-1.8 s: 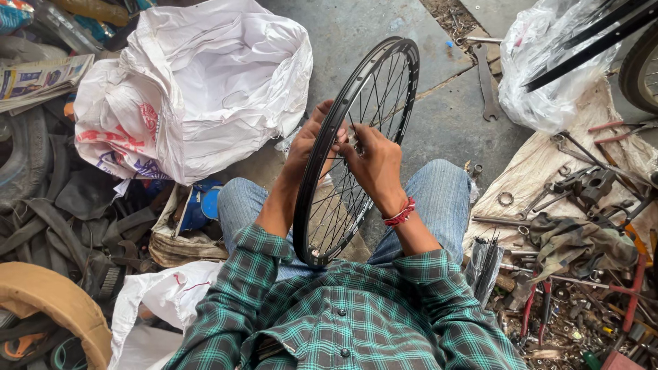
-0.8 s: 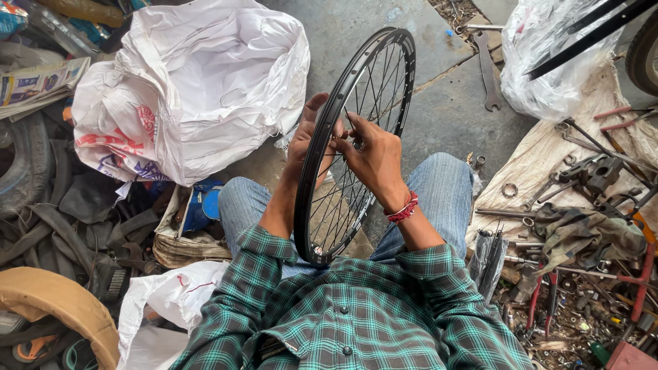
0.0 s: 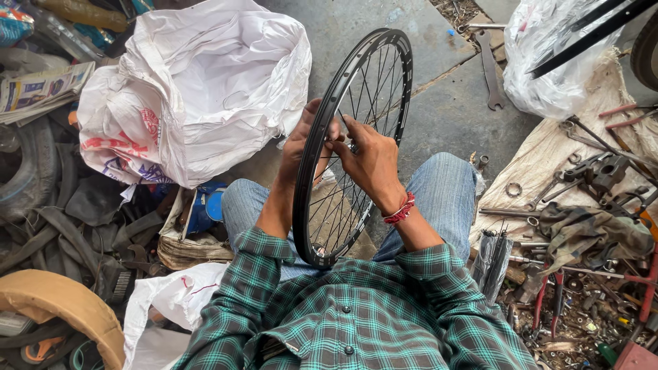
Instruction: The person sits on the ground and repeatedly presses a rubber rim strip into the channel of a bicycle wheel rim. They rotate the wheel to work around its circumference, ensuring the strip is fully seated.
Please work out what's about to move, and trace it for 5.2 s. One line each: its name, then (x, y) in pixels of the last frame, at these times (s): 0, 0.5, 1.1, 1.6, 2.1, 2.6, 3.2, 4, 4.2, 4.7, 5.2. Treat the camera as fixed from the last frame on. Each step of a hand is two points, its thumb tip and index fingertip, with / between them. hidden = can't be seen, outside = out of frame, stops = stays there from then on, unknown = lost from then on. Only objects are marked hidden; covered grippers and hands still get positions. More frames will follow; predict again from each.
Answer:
black spoked bicycle wheel: (353, 149) (353, 147) (353, 147) (353, 146) (353, 147) (353, 147) (352, 148) (347, 148) (349, 150) (358, 146) (354, 131)
left hand: (321, 131)/(324, 101) (325, 125)/(324, 101) (323, 134)/(326, 128) (322, 133)/(327, 128) (322, 133)/(327, 128) (321, 133)/(328, 125) (324, 132)/(334, 130) (328, 133)/(321, 115) (329, 131)/(313, 113) (315, 134)/(299, 91) (335, 150)/(313, 87)
right hand: (330, 141)/(344, 114) (333, 140)/(345, 114) (336, 138)/(345, 114) (335, 138)/(345, 115) (336, 137)/(345, 116) (333, 138)/(344, 116) (333, 140)/(345, 115) (343, 121)/(348, 119) (353, 131)/(360, 121) (345, 137)/(353, 119) (336, 94)/(340, 87)

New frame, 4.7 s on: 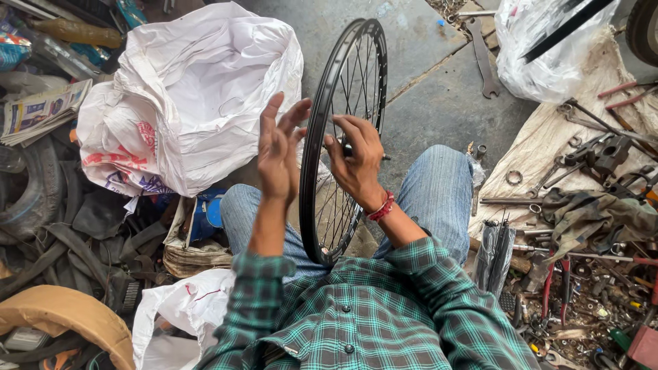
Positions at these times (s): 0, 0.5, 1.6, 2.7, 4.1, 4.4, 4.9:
black spoked bicycle wheel: (344, 143) (340, 129) stops
left hand: (299, 133)/(283, 92) (322, 148)/(296, 87) (316, 148)/(293, 85) (315, 153)/(292, 91) (314, 153)/(293, 89) (310, 150)/(289, 88) (314, 154)/(294, 92)
right hand: (331, 135)/(338, 117) (320, 93)/(323, 85) (312, 99)/(316, 89) (317, 97)/(312, 98) (312, 103)/(315, 91) (313, 95)/(314, 85) (311, 99)/(318, 94)

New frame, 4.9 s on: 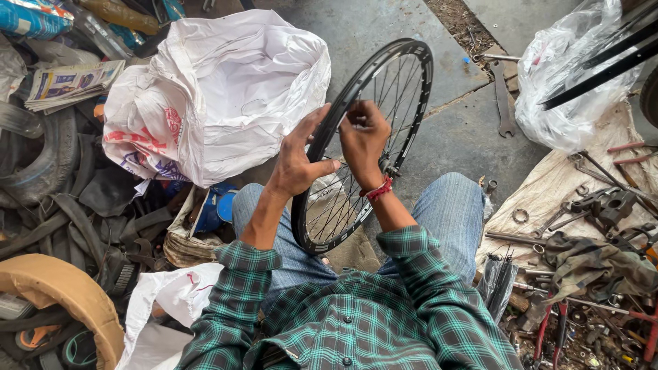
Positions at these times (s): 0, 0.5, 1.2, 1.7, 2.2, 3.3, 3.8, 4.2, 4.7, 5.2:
left hand: (336, 166)/(326, 105) (337, 172)/(327, 111) (344, 176)/(335, 112) (340, 174)/(331, 110) (341, 173)/(331, 110) (326, 142)/(328, 102) (330, 139)/(329, 99) (331, 134)/(328, 96) (324, 132)/(323, 93) (319, 131)/(321, 94)
right hand: (339, 112)/(347, 109) (347, 121)/(349, 111) (352, 127)/(352, 118) (354, 122)/(347, 119) (350, 120)/(354, 111) (330, 125)/(338, 121) (333, 130)/(341, 114) (333, 124)/(339, 111) (328, 121)/(326, 120) (325, 122)/(326, 110)

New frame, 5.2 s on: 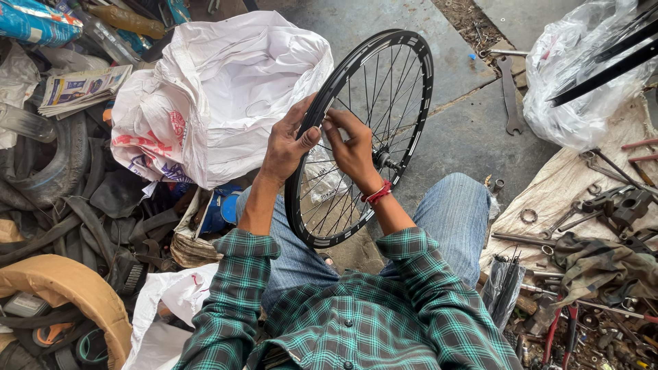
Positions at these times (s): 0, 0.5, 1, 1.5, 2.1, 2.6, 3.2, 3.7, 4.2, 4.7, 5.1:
left hand: (317, 132)/(319, 95) (321, 133)/(321, 95) (320, 133)/(320, 96) (319, 134)/(319, 96) (319, 133)/(319, 94) (317, 135)/(318, 98) (320, 140)/(324, 102) (327, 146)/(329, 107) (320, 141)/(323, 103) (314, 140)/(316, 105) (315, 146)/(320, 108)
right hand: (324, 122)/(325, 110) (324, 121)/(330, 107) (324, 124)/(327, 114) (325, 124)/(326, 115) (323, 121)/(326, 113) (326, 126)/(324, 124) (327, 126)/(326, 119) (333, 130)/(340, 129) (326, 132)/(330, 120) (323, 129)/(326, 119) (326, 131)/(329, 128)

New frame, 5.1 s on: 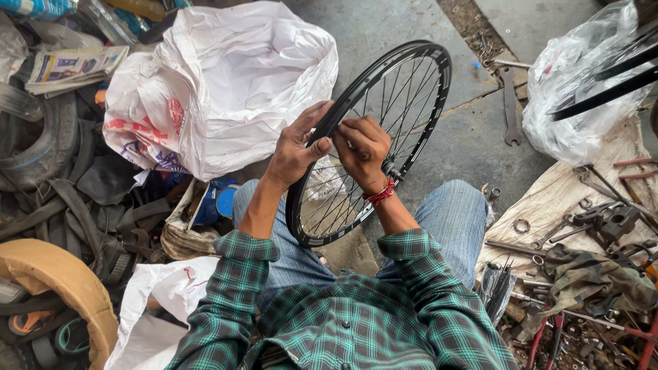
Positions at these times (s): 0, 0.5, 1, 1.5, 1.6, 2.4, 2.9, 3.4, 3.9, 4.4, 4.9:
black spoked bicycle wheel: (368, 143) (372, 144) (373, 142) (375, 143) (374, 142) (374, 142) (364, 146) (357, 152) (367, 148) (370, 145) (372, 143)
left hand: (327, 145)/(332, 106) (323, 132)/(336, 105) (320, 127)/(335, 103) (323, 128)/(337, 105) (323, 129)/(337, 105) (326, 128)/(338, 104) (320, 123)/(330, 101) (318, 127)/(327, 104) (330, 125)/(339, 104) stops
right hand: (337, 130)/(340, 128) (326, 154)/(325, 150) (326, 151)/(326, 139) (325, 152)/(328, 138) (325, 150)/(327, 146) (328, 151)/(332, 142) (320, 152)/(326, 141) (314, 149)/(320, 145) (328, 149)/(334, 142) stops

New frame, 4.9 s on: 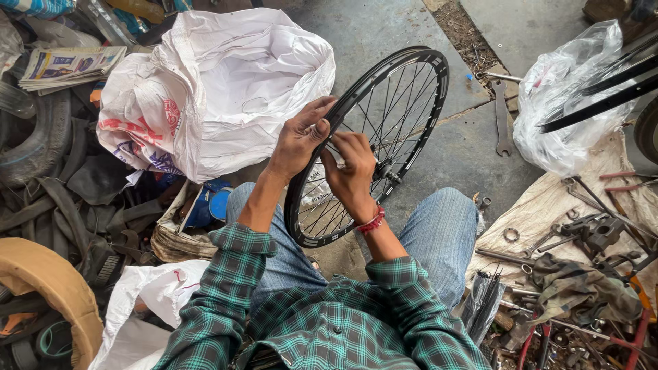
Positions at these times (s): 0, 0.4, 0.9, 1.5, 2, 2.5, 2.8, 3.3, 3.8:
black spoked bicycle wheel: (366, 146) (368, 147) (370, 146) (368, 145) (368, 145) (365, 149) (357, 157) (353, 166) (363, 148)

